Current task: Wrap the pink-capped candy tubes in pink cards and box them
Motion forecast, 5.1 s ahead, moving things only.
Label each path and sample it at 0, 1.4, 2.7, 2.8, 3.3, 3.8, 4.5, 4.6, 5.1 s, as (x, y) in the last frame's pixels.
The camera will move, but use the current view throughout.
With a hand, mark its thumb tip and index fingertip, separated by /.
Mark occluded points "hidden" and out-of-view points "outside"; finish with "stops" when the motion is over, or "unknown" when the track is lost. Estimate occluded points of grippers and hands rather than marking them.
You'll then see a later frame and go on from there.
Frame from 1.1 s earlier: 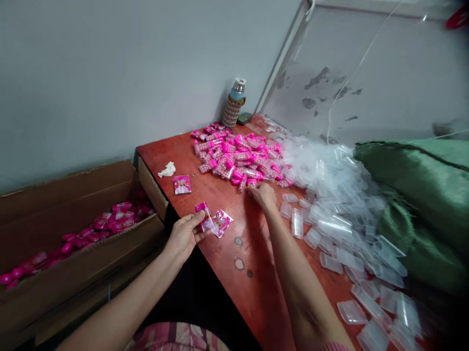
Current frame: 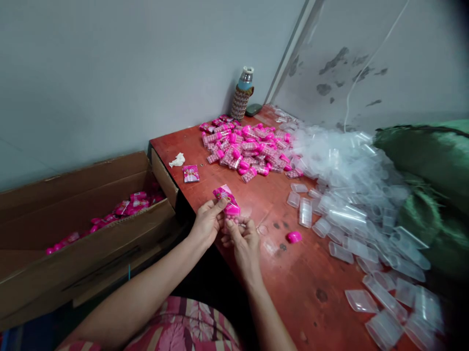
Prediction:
pink printed card sleeve: (223, 197) (165, 177) hidden hidden hidden hidden hidden hidden hidden
pink-capped candy tube: (232, 214) (172, 180) hidden hidden hidden hidden hidden hidden hidden
pink printed card sleeve: hidden (226, 208) (227, 207) (226, 210) (206, 201) (214, 200) (223, 198) stops
pink-capped candy tube: hidden hidden hidden hidden (250, 176) (230, 217) stops
left hand: (228, 200)/(227, 202) (178, 188)/(184, 186) (230, 212)/(232, 215) (226, 208)/(227, 214) (207, 195)/(205, 199) (215, 197)/(214, 198) (228, 202)/(227, 212) (230, 204)/(227, 213) (229, 208)/(230, 214)
right hand: (231, 221)/(233, 222) (235, 217)/(236, 219) (236, 206)/(235, 203) (240, 192)/(241, 195) (244, 179)/(252, 179) (229, 222)/(229, 220) (227, 221)/(229, 219) (227, 221)/(229, 219) (229, 225)/(232, 219)

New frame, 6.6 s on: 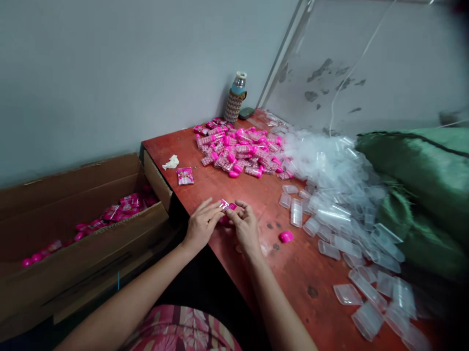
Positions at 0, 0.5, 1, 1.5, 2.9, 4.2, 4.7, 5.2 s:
pink printed card sleeve: (226, 208) (219, 210) (201, 201) (203, 200) (222, 201) (218, 205) (160, 194) hidden
pink-capped candy tube: hidden hidden (239, 173) (224, 215) (223, 218) (219, 223) (172, 195) hidden
left hand: (222, 215)/(223, 205) (219, 207)/(218, 213) (199, 196)/(199, 197) (200, 197)/(200, 198) (225, 212)/(223, 221) (223, 219)/(222, 226) (173, 199)/(185, 198) (220, 212)/(223, 206)
right hand: (231, 207)/(237, 201) (238, 186)/(234, 181) (240, 175)/(239, 169) (224, 219)/(227, 218) (222, 224)/(225, 225) (223, 232)/(225, 226) (216, 221)/(218, 223) (233, 220)/(233, 226)

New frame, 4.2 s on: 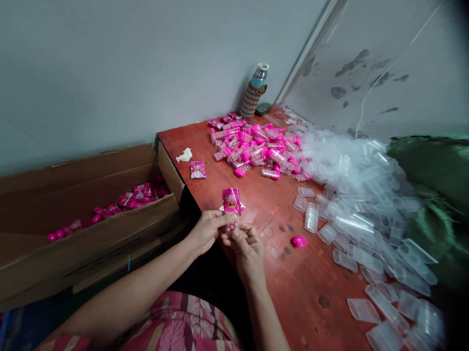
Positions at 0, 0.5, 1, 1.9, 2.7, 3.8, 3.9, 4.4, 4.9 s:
pink printed card sleeve: (232, 202) (175, 185) hidden hidden hidden hidden hidden hidden hidden
pink-capped candy tube: (232, 220) (187, 188) hidden hidden hidden hidden hidden hidden hidden
pink printed card sleeve: hidden (233, 206) (233, 206) (238, 209) (221, 196) (233, 196) (234, 194) stops
pink-capped candy tube: (270, 174) (270, 174) (270, 174) (270, 174) (263, 205) (243, 213) stops
left hand: (236, 216)/(234, 223) (188, 192)/(199, 191) (231, 209)/(235, 203) (239, 210)/(238, 212) (221, 194)/(221, 195) (240, 204)/(241, 204) stops
right hand: (235, 230)/(237, 224) (229, 217)/(230, 220) (246, 219)/(244, 225) (259, 178)/(261, 180) (265, 201)/(261, 200) (247, 213)/(249, 208) stops

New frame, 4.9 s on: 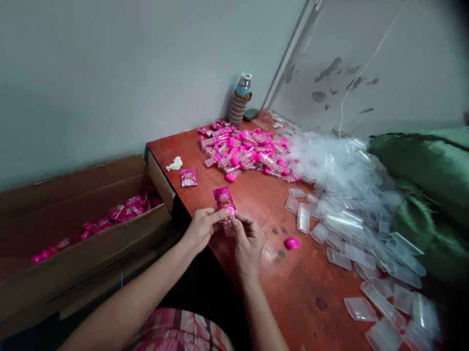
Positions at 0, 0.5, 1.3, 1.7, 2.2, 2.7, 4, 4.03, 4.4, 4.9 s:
pink printed card sleeve: (224, 200) (217, 200) (223, 210) (139, 180) hidden hidden hidden hidden hidden hidden
pink-capped candy tube: (229, 219) (226, 218) (225, 224) (139, 182) hidden hidden hidden hidden hidden hidden
pink printed card sleeve: hidden hidden hidden (224, 214) (224, 214) (234, 213) (200, 205) (202, 206) (209, 208) (213, 205)
left hand: (227, 211)/(229, 213) (224, 209)/(224, 213) (230, 223)/(232, 226) (153, 189)/(168, 183) (223, 214)/(228, 209) (227, 217)/(230, 206) (199, 202)/(199, 202) (200, 202)/(200, 202) (212, 206)/(212, 209) (224, 211)/(217, 221)
right hand: (238, 220)/(238, 218) (233, 227)/(234, 221) (230, 228)/(233, 225) (230, 224)/(231, 228) (240, 222)/(239, 227) (238, 211)/(243, 202) (228, 220)/(229, 221) (226, 226)/(227, 225) (224, 231)/(224, 231) (223, 231)/(224, 230)

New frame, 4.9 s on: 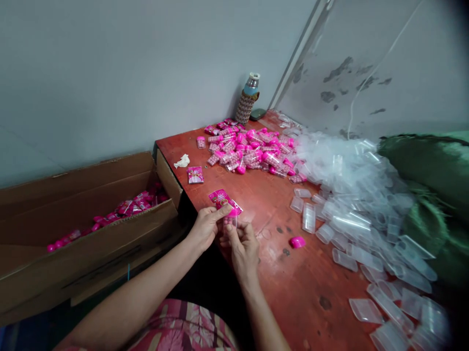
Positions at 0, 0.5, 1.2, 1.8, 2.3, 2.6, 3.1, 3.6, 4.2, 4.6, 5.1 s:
pink printed card sleeve: (221, 200) (233, 204) (224, 204) (148, 176) hidden hidden hidden hidden hidden hidden hidden
pink-capped candy tube: (232, 216) (234, 220) (227, 223) (144, 185) hidden hidden hidden hidden hidden hidden hidden
pink printed card sleeve: hidden hidden hidden (231, 211) (231, 211) (236, 207) (227, 209) (210, 198) (199, 193) (210, 197) (217, 195)
pink-capped candy tube: hidden hidden hidden hidden hidden hidden hidden hidden (245, 174) (224, 212) (226, 213)
left hand: (231, 207)/(224, 216) (238, 216)/(235, 224) (231, 216)/(230, 223) (174, 182)/(186, 179) (230, 210)/(235, 206) (232, 213)/(237, 204) (228, 207)/(231, 212) (211, 199)/(212, 205) (200, 193)/(200, 194) (211, 195)/(212, 198) (221, 198)/(220, 205)
right hand: (230, 226)/(231, 225) (234, 227)/(236, 225) (233, 232)/(235, 224) (244, 222)/(241, 228) (250, 220)/(248, 226) (242, 207)/(247, 202) (232, 202)/(237, 199) (243, 174)/(237, 169) (241, 177)/(244, 174) (223, 216)/(226, 211) (226, 219)/(229, 213)

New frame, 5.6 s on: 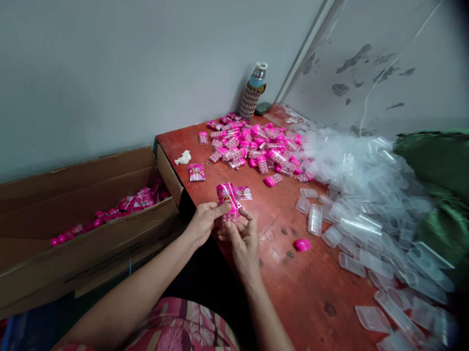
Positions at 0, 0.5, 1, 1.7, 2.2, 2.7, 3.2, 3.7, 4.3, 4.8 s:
pink printed card sleeve: (227, 197) (229, 200) (205, 192) hidden hidden hidden hidden hidden hidden hidden
pink-capped candy tube: (229, 215) (230, 216) (210, 202) hidden hidden hidden hidden hidden hidden hidden
pink printed card sleeve: (243, 193) (243, 193) (243, 193) (240, 193) (233, 199) (236, 205) (224, 200) (220, 199) (231, 201) (236, 203)
pink-capped candy tube: (273, 180) (273, 180) (273, 180) (273, 180) (273, 180) (273, 180) (272, 179) (266, 200) (240, 219) (240, 220)
left hand: (230, 205)/(228, 213) (230, 208)/(230, 215) (205, 200)/(209, 203) (218, 195)/(219, 190) (233, 202)/(238, 203) (233, 209)/(238, 211) (225, 203)/(225, 205) (217, 195)/(216, 198) (233, 206)/(232, 212) (240, 210)/(238, 220)
right hand: (229, 222)/(239, 210) (231, 223)/(239, 210) (226, 220)/(229, 215) (248, 192)/(248, 195) (247, 206)/(245, 206) (242, 203)/(244, 206) (280, 183)/(272, 175) (261, 203)/(270, 205) (238, 221)/(236, 228) (236, 223)/(237, 229)

